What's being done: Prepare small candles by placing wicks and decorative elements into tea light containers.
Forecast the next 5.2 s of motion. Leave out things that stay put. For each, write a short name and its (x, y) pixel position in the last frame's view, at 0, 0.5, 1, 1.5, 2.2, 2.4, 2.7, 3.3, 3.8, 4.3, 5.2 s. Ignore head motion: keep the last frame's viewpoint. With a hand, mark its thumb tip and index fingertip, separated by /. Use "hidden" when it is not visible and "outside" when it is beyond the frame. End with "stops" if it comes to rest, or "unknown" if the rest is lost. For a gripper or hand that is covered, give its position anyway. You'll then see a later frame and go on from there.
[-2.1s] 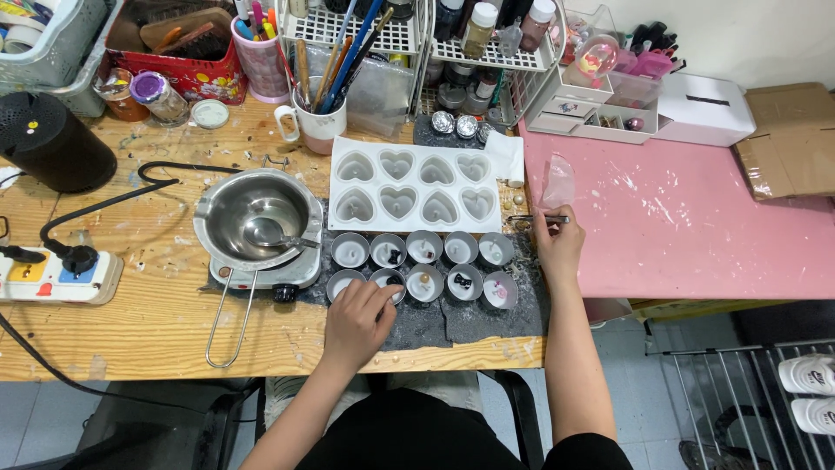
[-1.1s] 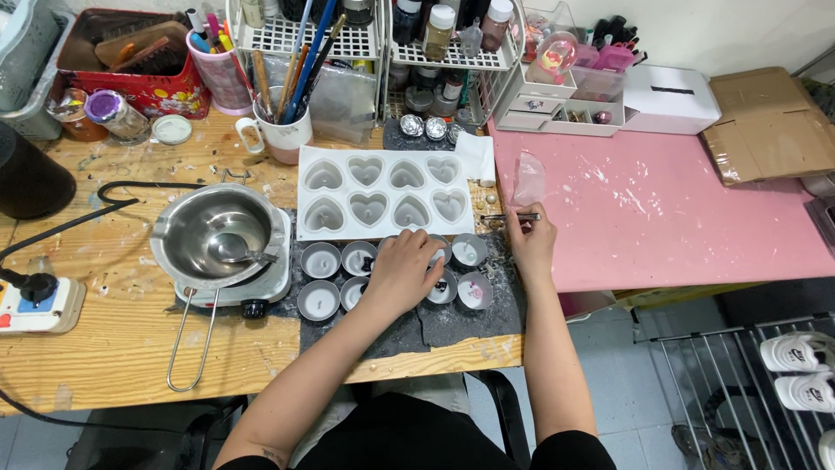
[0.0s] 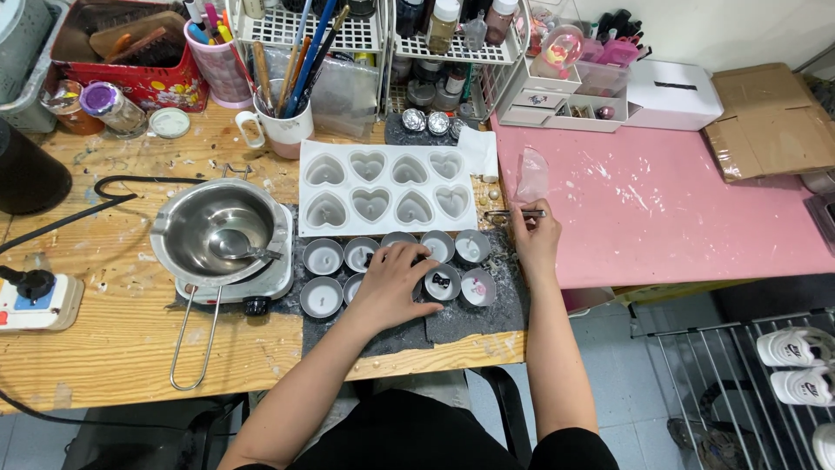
metal tweezers: (517, 213) (518, 212) (520, 214) (524, 216) (527, 277) (489, 275) (481, 271) (478, 276) (479, 283) (474, 284) (472, 283)
tea light with black bow: (441, 283) (441, 283) (441, 276) (438, 271) (436, 260) (436, 262) stops
left hand: (437, 311)/(435, 264) (436, 309)/(437, 261) (438, 303)/(435, 252) (436, 297)/(431, 248) (437, 289)/(436, 252) (436, 291)/(438, 254) (437, 293)/(439, 258) (437, 294)/(438, 260) stops
right hand: (514, 205)/(522, 213) (515, 206)/(523, 213) (517, 207)/(524, 214) (520, 208)/(527, 217) (506, 272)/(512, 274) (482, 275)/(492, 272) (472, 273)/(483, 272) (471, 273)/(485, 273) (474, 282)/(486, 283) (471, 281)/(478, 282) (468, 279)/(477, 282)

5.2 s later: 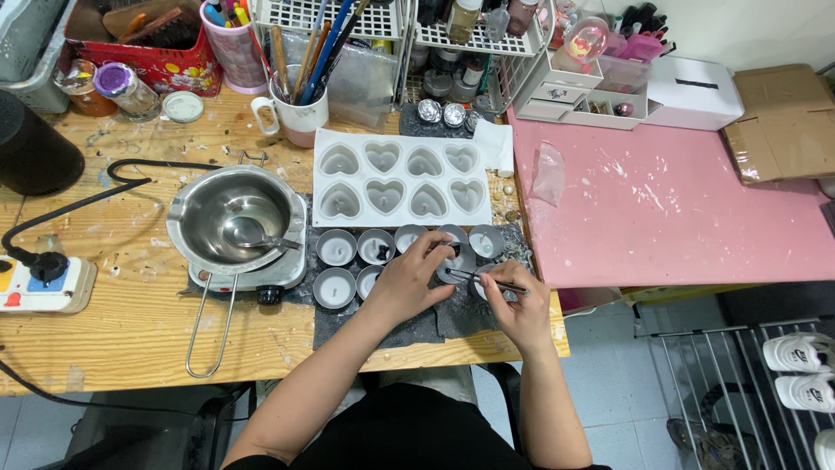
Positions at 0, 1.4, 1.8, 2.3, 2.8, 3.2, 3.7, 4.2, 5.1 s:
metal tweezers: (488, 281) (492, 289) (488, 289) (538, 292) (597, 278) (558, 232) (548, 215) stops
tea light with black bow: (455, 262) (457, 264) (458, 265) (460, 266) (459, 282) stops
left hand: (451, 291)/(447, 256) (452, 293)/(451, 256) (451, 292)/(452, 257) (455, 295)/(453, 253) (451, 309)/(463, 258) (460, 312)/(454, 262) (459, 313)/(457, 256) (458, 312)/(455, 254) (432, 296)/(415, 242)
right hand: (483, 276)/(493, 280) (488, 284)/(497, 285) (482, 285)/(494, 288) (543, 285)/(551, 290) (602, 273)/(607, 282) (555, 225)/(563, 233) (546, 206)/(554, 217) stops

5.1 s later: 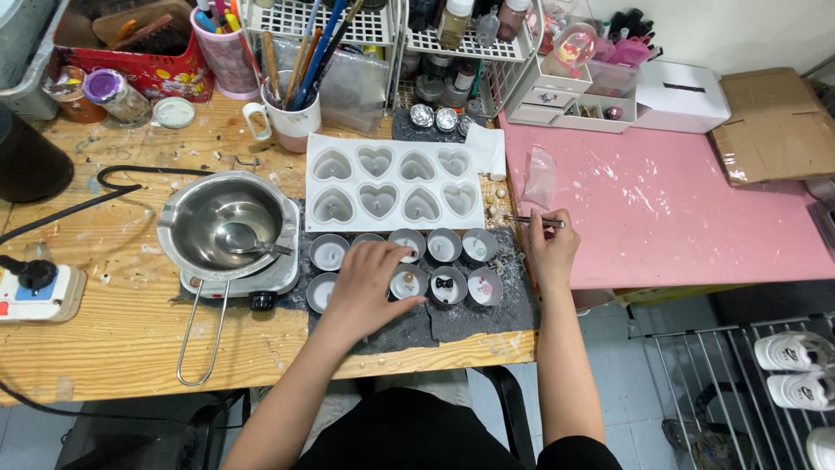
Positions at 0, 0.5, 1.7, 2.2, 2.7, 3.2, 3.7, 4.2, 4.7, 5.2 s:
left hand: (423, 302)/(406, 248) (385, 315)/(364, 268) (382, 307)/(361, 267) (380, 304)/(361, 273) stops

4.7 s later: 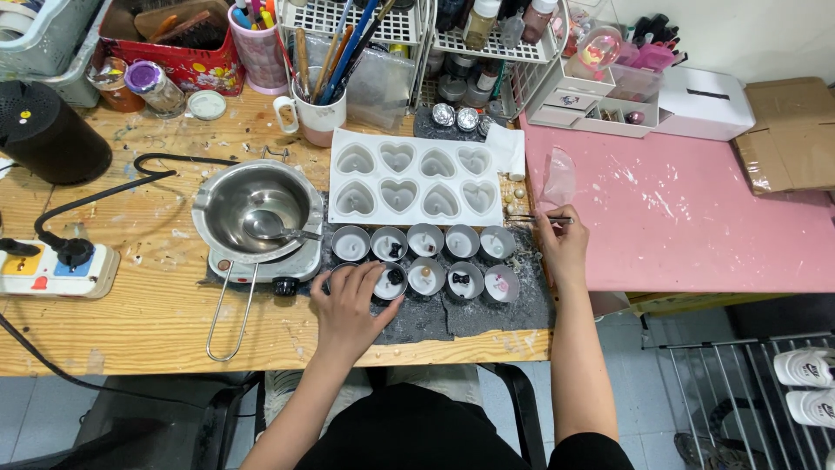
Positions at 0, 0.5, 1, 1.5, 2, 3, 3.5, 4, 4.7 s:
metal tweezers: (540, 218) (542, 218) (551, 219) (434, 275) (413, 273) (462, 275) (580, 220) (539, 196) (540, 195)
right hand: (539, 213)/(546, 220) (540, 212)/(547, 218) (555, 214)/(561, 221) (427, 274)/(430, 273) (403, 273)/(410, 270) (467, 271)/(475, 274) (583, 210)/(588, 222) (533, 186)/(545, 202) (537, 187)/(546, 196)

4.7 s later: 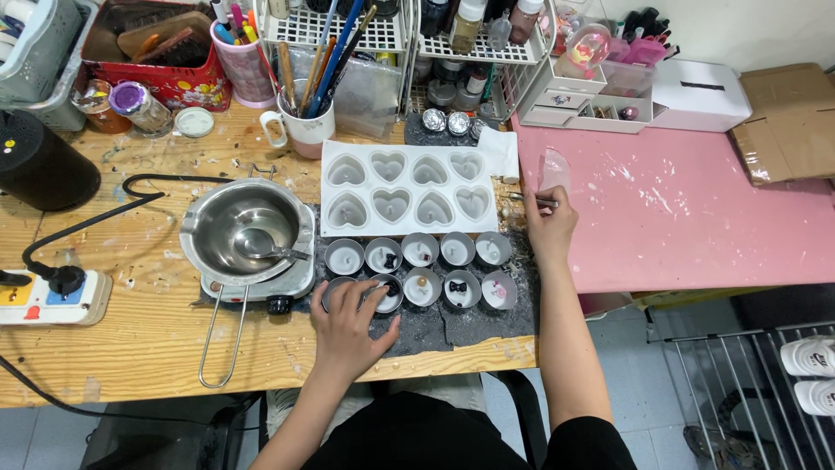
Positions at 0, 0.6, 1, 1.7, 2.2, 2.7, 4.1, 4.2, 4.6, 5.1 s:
metal tweezers: (534, 198) (532, 199) (531, 201) (530, 202) (534, 202) (542, 235) (577, 243) (584, 240) (563, 225) (538, 220)
left hand: (396, 319)/(382, 292) (395, 320)/(382, 293) (393, 319)/(381, 292) (393, 320)/(381, 292) (390, 320)/(377, 290) (401, 310)/(395, 285) (478, 297)/(477, 236) (477, 297)/(476, 236) (477, 295)/(474, 238) (468, 292)/(465, 249)
right hand: (530, 191)/(540, 200) (525, 190)/(537, 203) (527, 192)/(538, 206) (527, 194)/(536, 207) (532, 193)/(539, 208) (539, 224)/(544, 234) (570, 237)/(578, 245) (590, 236)/(595, 244) (564, 216)/(568, 226) (534, 212)/(543, 221)

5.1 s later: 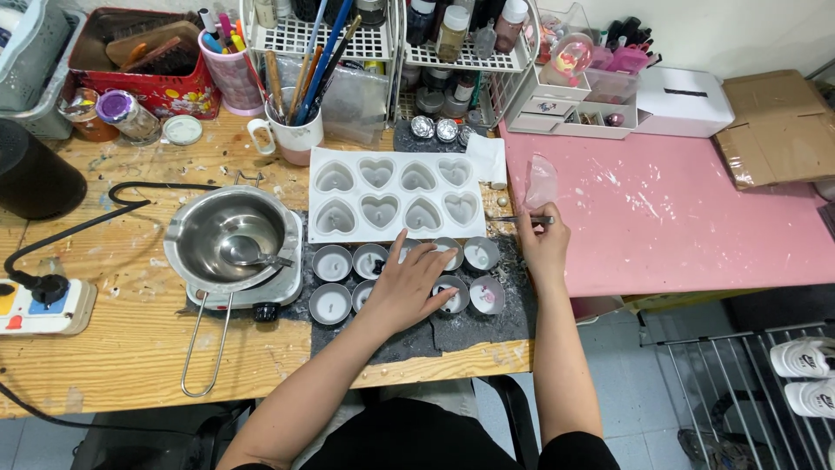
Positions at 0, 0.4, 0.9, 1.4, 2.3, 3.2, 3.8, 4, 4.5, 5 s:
metal tweezers: (524, 219) (527, 219) (516, 219) (514, 213) (543, 218) (530, 218) (525, 210) (526, 219) (544, 234) (540, 246)
left hand: (455, 292)/(451, 249) (454, 293)/(452, 253) (454, 293)/(452, 253) (454, 293)/(452, 255) (453, 294)/(450, 258) (416, 313)/(417, 286) (383, 331)/(385, 311) (382, 334)/(384, 314) (384, 337)/(388, 323) (381, 337)/(387, 324)
right hand: (520, 211)/(529, 220) (527, 211)/(535, 220) (518, 211)/(526, 220) (513, 207)/(519, 212) (537, 209)/(541, 217) (527, 207)/(529, 211) (524, 203)/(526, 205) (526, 208)/(527, 217) (539, 232)/(544, 228) (544, 256)/(550, 257)

